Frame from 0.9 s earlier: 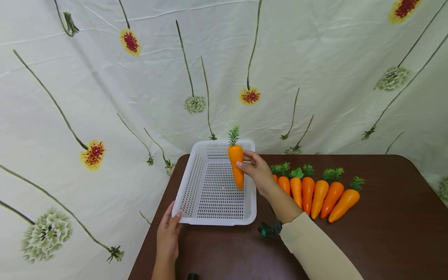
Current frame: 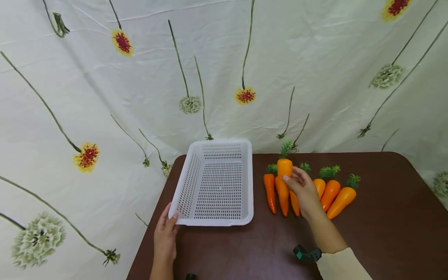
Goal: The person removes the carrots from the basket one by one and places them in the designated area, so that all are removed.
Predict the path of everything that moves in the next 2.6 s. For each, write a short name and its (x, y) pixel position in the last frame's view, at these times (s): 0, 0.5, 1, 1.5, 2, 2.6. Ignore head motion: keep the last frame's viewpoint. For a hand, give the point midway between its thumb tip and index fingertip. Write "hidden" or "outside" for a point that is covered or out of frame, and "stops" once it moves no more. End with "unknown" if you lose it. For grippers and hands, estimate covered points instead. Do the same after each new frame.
orange toy carrot with green leaves: (284, 176) (315, 188) (339, 196) (356, 203) (362, 211) (358, 209)
right hand: (278, 170) (310, 181) (333, 190) (351, 196) (359, 203) (359, 203)

